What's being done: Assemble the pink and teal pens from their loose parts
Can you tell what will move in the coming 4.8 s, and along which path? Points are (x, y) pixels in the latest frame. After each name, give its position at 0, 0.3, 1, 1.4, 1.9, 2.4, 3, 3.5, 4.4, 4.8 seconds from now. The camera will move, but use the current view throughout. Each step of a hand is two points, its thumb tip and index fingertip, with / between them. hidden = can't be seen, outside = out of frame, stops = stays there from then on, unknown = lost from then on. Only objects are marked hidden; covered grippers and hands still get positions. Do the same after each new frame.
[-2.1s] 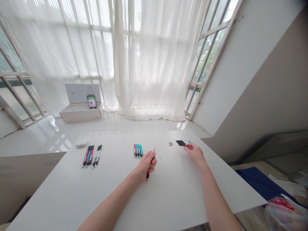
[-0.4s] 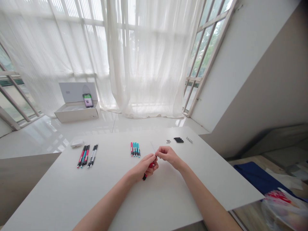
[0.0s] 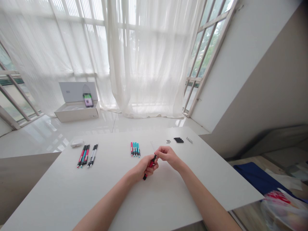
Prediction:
pink pen barrel: (149, 169) (149, 169) (149, 170) (149, 169) (150, 169) (149, 169) (149, 169) (149, 169) (147, 164) (146, 158)
black pen grip: (155, 158) (155, 158) (154, 157) (155, 155) (155, 156) (155, 156) (154, 153) (152, 154) (149, 153) (149, 149)
silver pen tip: hidden hidden hidden hidden hidden hidden hidden hidden (187, 136) (153, 144)
left hand: (156, 157)/(155, 163) (157, 156)/(155, 161) (155, 154)/(155, 161) (156, 154)/(155, 159) (156, 154)/(156, 159) (157, 155)/(157, 159) (156, 154)/(157, 159) (156, 156)/(152, 164) (154, 155)/(154, 158) (151, 152)/(153, 150)
right hand: (155, 153)/(158, 157) (155, 154)/(158, 156) (155, 152)/(154, 154) (156, 150)/(155, 153) (155, 151)/(156, 154) (154, 152)/(157, 156) (196, 138)/(196, 140) (191, 140)/(193, 142) (187, 135)/(186, 136) (154, 142)/(154, 144)

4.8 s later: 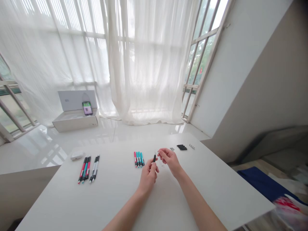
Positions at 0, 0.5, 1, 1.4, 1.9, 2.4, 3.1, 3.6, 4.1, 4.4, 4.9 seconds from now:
pink pen barrel: (152, 169) (154, 168) (156, 166) (158, 165) (158, 163) (158, 164) (159, 166) (164, 176) (165, 177) (165, 179) (162, 175)
black pen grip: (154, 158) (157, 158) (158, 159) (160, 156) (162, 154) (162, 154) (162, 156) (163, 160) (163, 162) (163, 163) (162, 160)
silver pen tip: (158, 153) (158, 154) (158, 156) (162, 152) (163, 150) (163, 150) (163, 152) (163, 155) (162, 157) (162, 158) (162, 154)
left hand: (156, 162)/(157, 160) (157, 163)/(160, 165) (159, 163)/(160, 166) (158, 161)/(161, 165) (158, 161)/(159, 167) (159, 161)/(160, 168) (163, 165)/(161, 170) (165, 169)/(166, 173) (167, 173)/(167, 175) (167, 173)/(166, 174) (164, 168)/(165, 167)
right hand: (159, 151)/(158, 153) (158, 154)/(157, 156) (158, 155)/(158, 159) (162, 151)/(161, 154) (164, 150)/(162, 152) (164, 150)/(162, 151) (164, 151)/(161, 154) (163, 153)/(162, 157) (161, 156)/(162, 160) (161, 156)/(163, 160) (162, 151)/(161, 156)

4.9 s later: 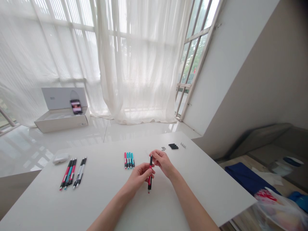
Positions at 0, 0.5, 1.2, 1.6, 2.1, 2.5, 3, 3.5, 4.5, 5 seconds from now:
pink pen barrel: (150, 178) (98, 163) (78, 175) (74, 178) stops
black pen grip: (151, 161) (101, 150) (79, 162) (76, 165) stops
silver pen tip: (152, 155) (102, 144) (80, 158) (77, 160) stops
pink pen barrel: (125, 160) (125, 160) (125, 160) (125, 160) (125, 160) (125, 160) (118, 161) (122, 158) (148, 163) (147, 162)
thin ink refill: hidden hidden hidden hidden hidden hidden (152, 158) (152, 151) (156, 149) (152, 154)
left hand: (153, 170)/(155, 168) (101, 158)/(102, 150) (78, 168)/(81, 169) (117, 164)/(120, 161) (123, 167)/(126, 163) (123, 167)/(126, 164) (115, 165)/(117, 163) (121, 163)/(124, 161) (149, 163)/(149, 169) (148, 163)/(148, 169)
right hand: (152, 152)/(151, 157) (152, 157)/(150, 159) (147, 160)/(144, 161) (154, 156)/(151, 157) (153, 158)/(151, 159) (155, 158)/(154, 159) (156, 157)/(156, 160) (154, 154)/(154, 154) (153, 151)/(152, 155) (149, 156)/(148, 159)

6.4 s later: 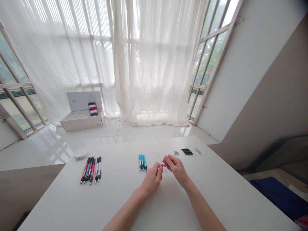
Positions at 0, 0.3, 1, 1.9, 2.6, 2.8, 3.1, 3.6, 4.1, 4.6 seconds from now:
pink pen barrel: (161, 166) (161, 166) (161, 166) (160, 166) (160, 166) (160, 167) (160, 167) (158, 174) (157, 176) (157, 177)

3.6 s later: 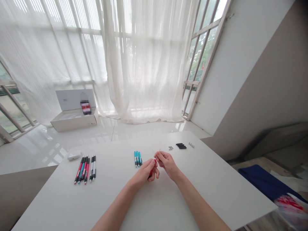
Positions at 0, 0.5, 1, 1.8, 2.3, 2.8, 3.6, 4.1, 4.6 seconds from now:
pink pen barrel: (153, 169) (152, 171) (151, 171) (151, 171) (152, 171) (157, 162) (157, 163) (149, 172) (146, 163)
thin ink refill: (158, 155) (157, 156) (157, 156) (158, 154) (158, 155) (161, 154) (160, 155) (156, 157) (150, 150)
left hand: (155, 160)/(156, 168) (155, 160)/(156, 168) (155, 160)/(155, 168) (155, 159)/(155, 168) (156, 159)/(155, 169) (157, 161)/(159, 166) (158, 161)/(159, 166) (156, 160)/(156, 165) (152, 155)/(149, 163)
right hand: (157, 152)/(155, 159) (157, 152)/(156, 158) (156, 153)/(155, 159) (158, 152)/(156, 158) (158, 152)/(156, 158) (159, 153)/(158, 160) (158, 155)/(158, 162) (155, 158)/(158, 166) (173, 149)/(171, 149)

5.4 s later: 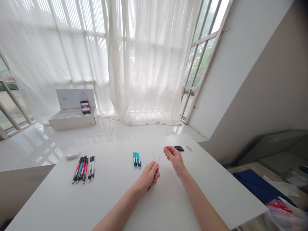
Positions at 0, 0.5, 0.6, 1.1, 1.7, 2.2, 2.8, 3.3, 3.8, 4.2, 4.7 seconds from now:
small metal spring: (165, 150) (159, 154) (157, 159) (156, 160) (155, 160) (155, 161) (156, 161) (160, 163) hidden hidden hidden
black pen grip: (180, 150) (180, 150) (180, 150) (180, 150) (183, 154) (165, 149) (160, 155) (163, 159) (160, 161) (159, 166) (157, 165)
right hand: (165, 150)/(164, 150) (160, 152)/(160, 153) (158, 155)/(158, 157) (158, 156)/(158, 160) (186, 156)/(183, 151) (164, 151)/(165, 149) (163, 155)/(161, 155) (163, 157)/(163, 159) (158, 164)/(159, 167) (157, 161)/(159, 165) (158, 160)/(159, 163)

